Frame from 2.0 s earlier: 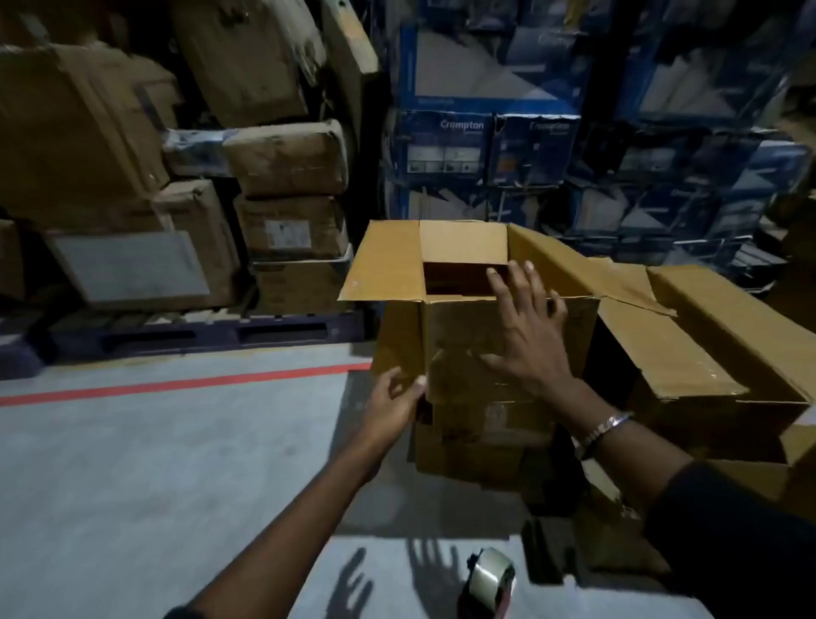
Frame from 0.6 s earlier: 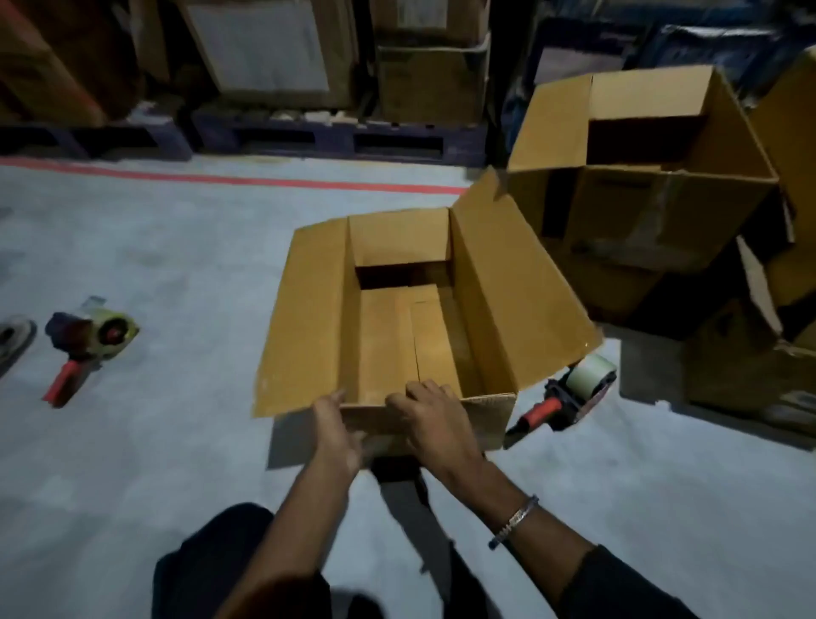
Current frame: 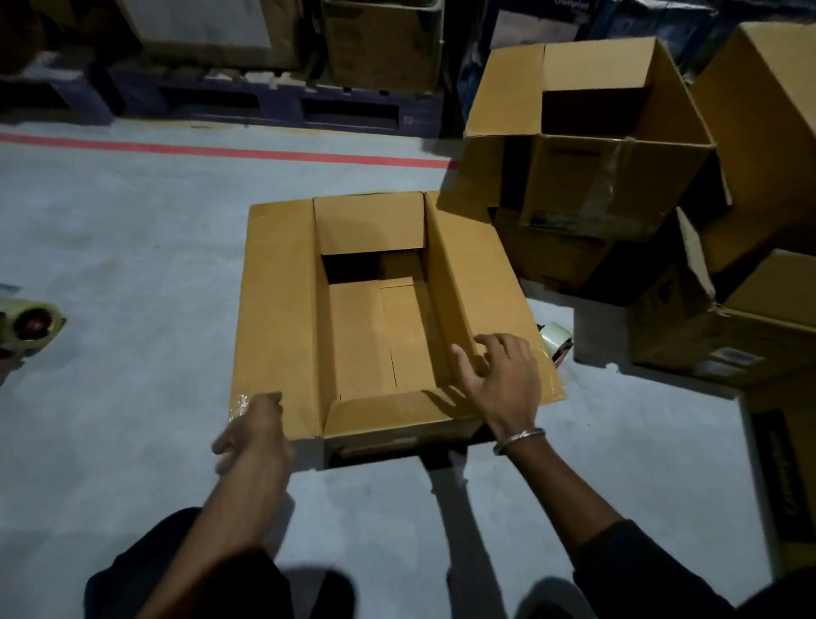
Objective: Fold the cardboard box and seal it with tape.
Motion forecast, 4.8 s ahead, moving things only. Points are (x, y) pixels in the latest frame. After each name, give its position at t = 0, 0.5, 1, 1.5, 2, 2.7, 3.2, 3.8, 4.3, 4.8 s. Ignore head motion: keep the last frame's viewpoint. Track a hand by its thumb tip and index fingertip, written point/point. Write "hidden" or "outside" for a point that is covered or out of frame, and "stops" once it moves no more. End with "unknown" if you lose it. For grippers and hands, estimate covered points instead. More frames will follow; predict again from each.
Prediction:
brown cardboard box: (383, 325) (378, 323) (383, 333) (406, 329) (389, 332) (393, 337) (389, 334) (370, 334) stops
red and black tape dispenser with pale tape roll: (555, 345) (555, 345) (555, 345) (555, 345) (555, 345) (537, 357) (557, 264) (435, 313) (457, 307) (451, 344)
left hand: (283, 387)/(259, 405) (287, 359)/(231, 360) (290, 334)/(271, 341) (380, 387)/(326, 324) (378, 387)/(310, 332) (410, 399)/(328, 334) (417, 378)/(329, 329) (392, 345)/(415, 362) (414, 381)/(426, 370) (381, 397)/(392, 382)
right hand: (456, 351)/(477, 345) (395, 396)/(420, 388) (413, 348)/(438, 358) (521, 289)/(532, 315) (403, 379)/(464, 341) (504, 356)/(505, 363) (572, 307)/(585, 312) (482, 353)/(498, 360) (499, 360)/(487, 355) (493, 399)/(466, 379)

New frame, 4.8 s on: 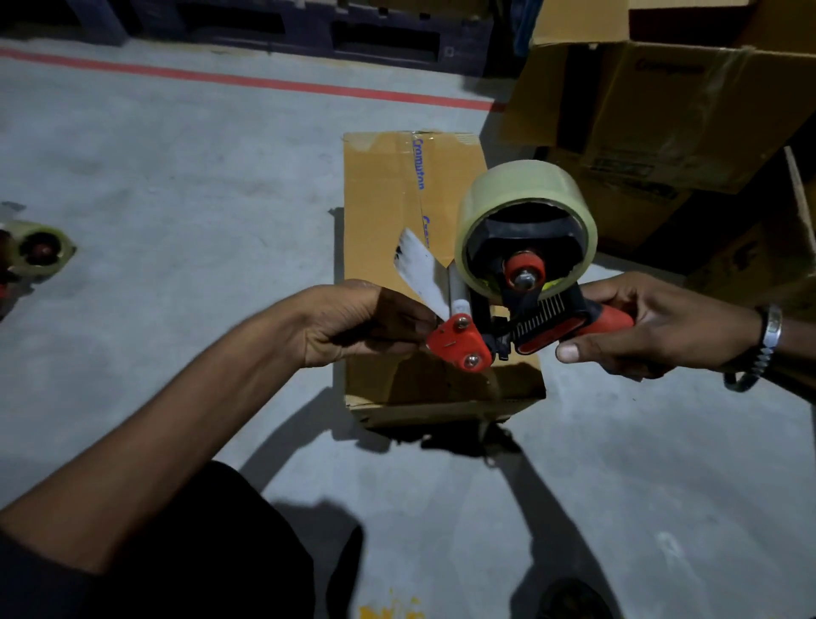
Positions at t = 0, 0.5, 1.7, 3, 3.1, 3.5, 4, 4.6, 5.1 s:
brown cardboard box: (414, 262) (414, 262) (414, 273) (448, 269) (446, 272) (443, 272) (448, 282) (453, 289) (454, 292)
red and black tape dispenser with pale tape roll: (516, 278) (504, 334) (388, 412) (525, 443) (544, 439) (601, 409) (618, 395) (632, 389) (631, 383)
left hand: (426, 336)/(438, 322) (360, 363)/(381, 363) (334, 401)/(323, 396) (348, 385)/(344, 392) (351, 384)/(346, 394) (354, 381)/(346, 388) (352, 383)/(344, 393) (480, 349)/(366, 370) (479, 346)/(365, 369)
right hand: (572, 346)/(538, 320) (570, 374)/(546, 354) (494, 408)/(471, 394) (514, 407)/(503, 393) (540, 399)/(527, 386) (608, 388)/(600, 374) (610, 410)/(618, 390) (633, 399)/(628, 394) (608, 405)/(594, 392)

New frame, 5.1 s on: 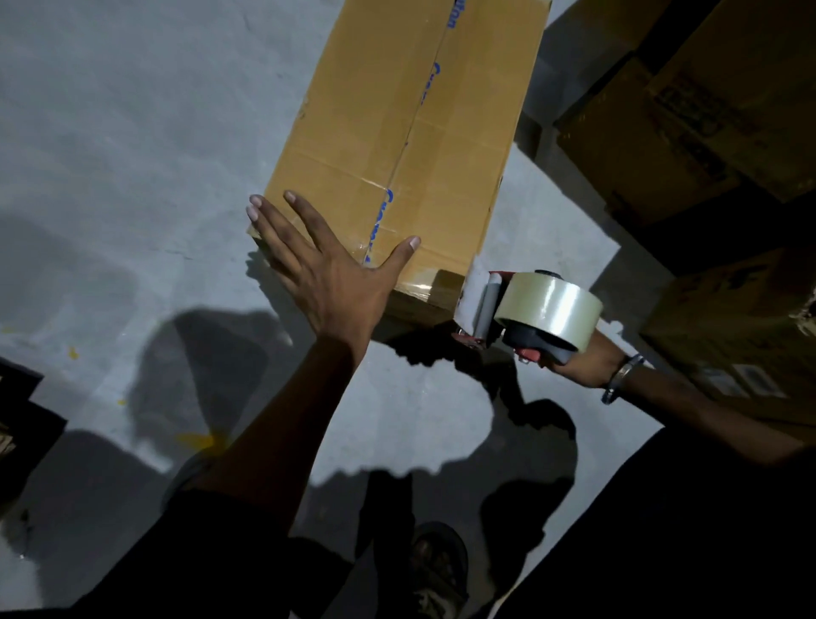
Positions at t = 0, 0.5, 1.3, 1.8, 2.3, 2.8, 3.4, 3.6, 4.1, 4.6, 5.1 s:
brown cardboard box: (408, 147) (399, 157) (394, 169) (411, 141) (415, 136) (409, 138) (401, 187) (391, 196) (346, 198) (366, 238) (360, 265)
red and black tape dispenser with pale tape roll: (533, 315) (542, 326) (455, 376) (563, 268) (571, 139) (554, 107) (551, 184) (565, 184) (481, 163) (522, 171) (590, 83)
left hand: (414, 229)/(279, 201) (414, 229)/(281, 201) (414, 231)/(288, 201) (414, 239)/(294, 200) (508, 332)/(469, 280) (386, 257)/(284, 254) (404, 354)/(306, 347) (429, 358)/(355, 363) (310, 328)/(241, 364) (333, 308)/(269, 327) (383, 105)/(415, 184)
right hand: (518, 350)/(514, 335) (519, 365)/(538, 379) (488, 423)/(510, 443) (570, 337)/(585, 352) (520, 207)/(518, 219) (496, 190)/(501, 198) (494, 259)/(500, 255) (493, 253)/(500, 242) (456, 244)/(462, 242) (482, 264)/(487, 261) (490, 213)/(474, 190)

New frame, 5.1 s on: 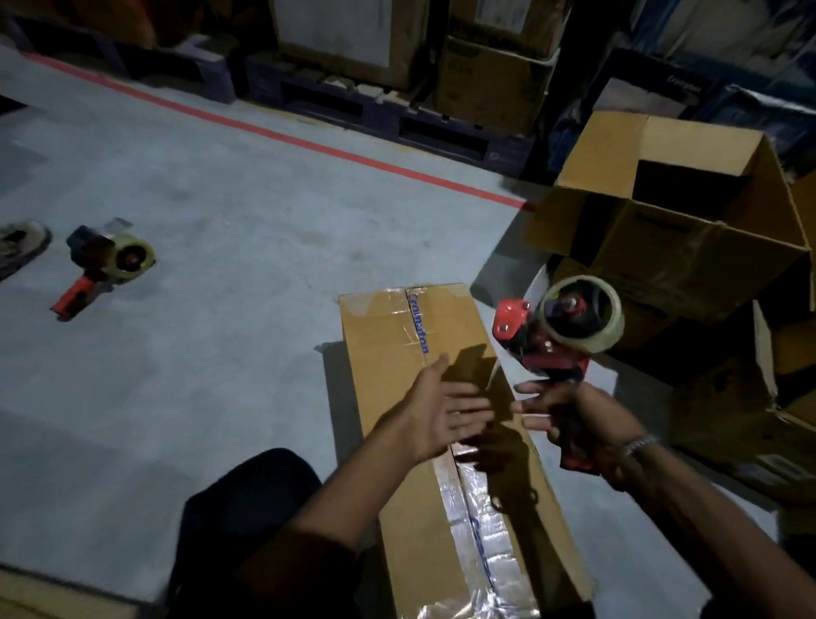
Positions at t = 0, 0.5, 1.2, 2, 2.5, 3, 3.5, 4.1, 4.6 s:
brown cardboard box: (453, 453) (453, 453) (453, 453) (453, 453) (419, 396) (416, 391) (419, 400) (427, 408) (430, 431)
red and black tape dispenser with pale tape roll: (564, 332) (558, 287) (496, 302) (447, 316) (441, 320) (437, 313) (438, 327) (445, 352) (449, 364)
left hand: (449, 355)/(473, 390) (484, 351)/(495, 357) (430, 340)/(438, 335) (403, 267)/(409, 255) (398, 289)/(403, 267) (405, 288)/(402, 292) (407, 287)/(403, 290) stops
right hand: (533, 408)/(517, 393) (545, 381)/(526, 370) (510, 374)/(501, 371) (433, 366)/(443, 379) (428, 367)/(437, 380) (424, 359)/(429, 371) (429, 383)/(437, 395) (437, 404)/(447, 415) (449, 423)/(458, 427)

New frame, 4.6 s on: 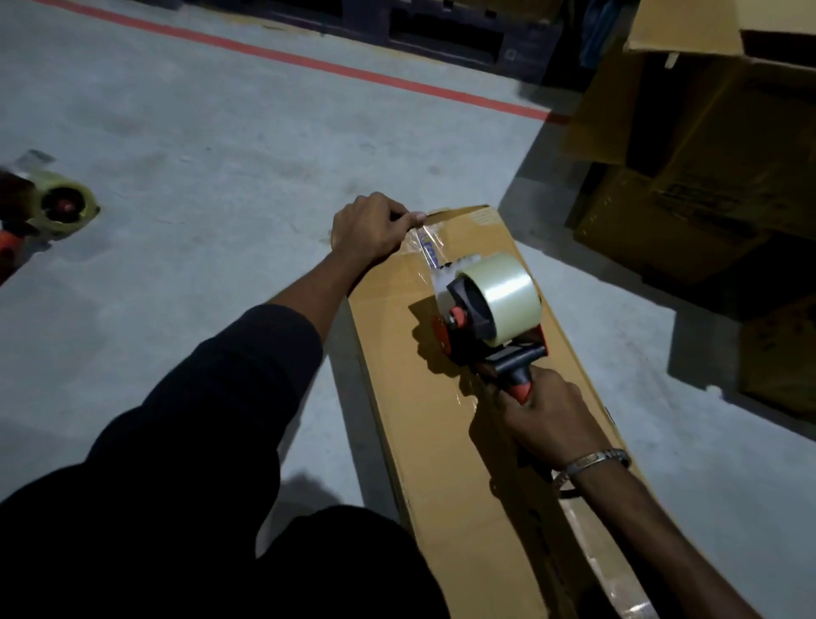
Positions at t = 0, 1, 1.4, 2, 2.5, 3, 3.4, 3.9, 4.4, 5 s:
brown cardboard box: (472, 408) (483, 433) (485, 435) (492, 437) (511, 448) (511, 409) (501, 418) (504, 450) (513, 454) (509, 421)
red and black tape dispenser with pale tape roll: (490, 316) (584, 527) outside outside outside outside outside outside outside outside
left hand: (424, 211)/(409, 220) (416, 217)/(405, 225) (415, 217)/(403, 224) (423, 220)/(404, 227) (443, 269)/(427, 239) (554, 487)/(520, 399) (565, 563)/(541, 452) (584, 564)/(542, 455) (590, 577)/(557, 469) outside
right hand: (494, 395)/(508, 401) outside outside outside outside outside outside outside outside outside

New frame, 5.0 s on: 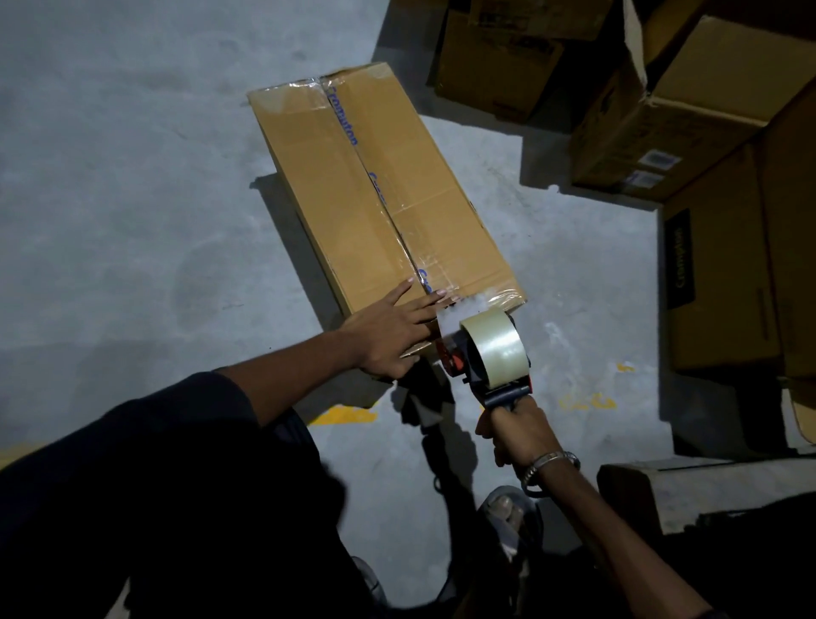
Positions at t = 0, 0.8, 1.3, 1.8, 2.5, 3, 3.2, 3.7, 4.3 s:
red and black tape dispenser with pale tape roll: (487, 355) (476, 356) (481, 356) (480, 359) (486, 363) (476, 362) (478, 361) (464, 366) (466, 361)
left hand: (415, 355)/(439, 326) (413, 351)/(452, 304) (417, 352)/(455, 308) (420, 354)/(456, 309) (412, 358)/(458, 318) (418, 359)/(457, 315) (421, 357)/(459, 314) (432, 373)/(462, 315) (415, 358)/(462, 312)
right hand: (489, 424)/(491, 434) (467, 431)/(449, 439) (463, 432)/(449, 435) (471, 439)/(456, 445) (485, 439)/(476, 453) (471, 443)/(456, 453) (467, 441)/(451, 452) (448, 445)/(430, 452) (448, 415)/(447, 427)

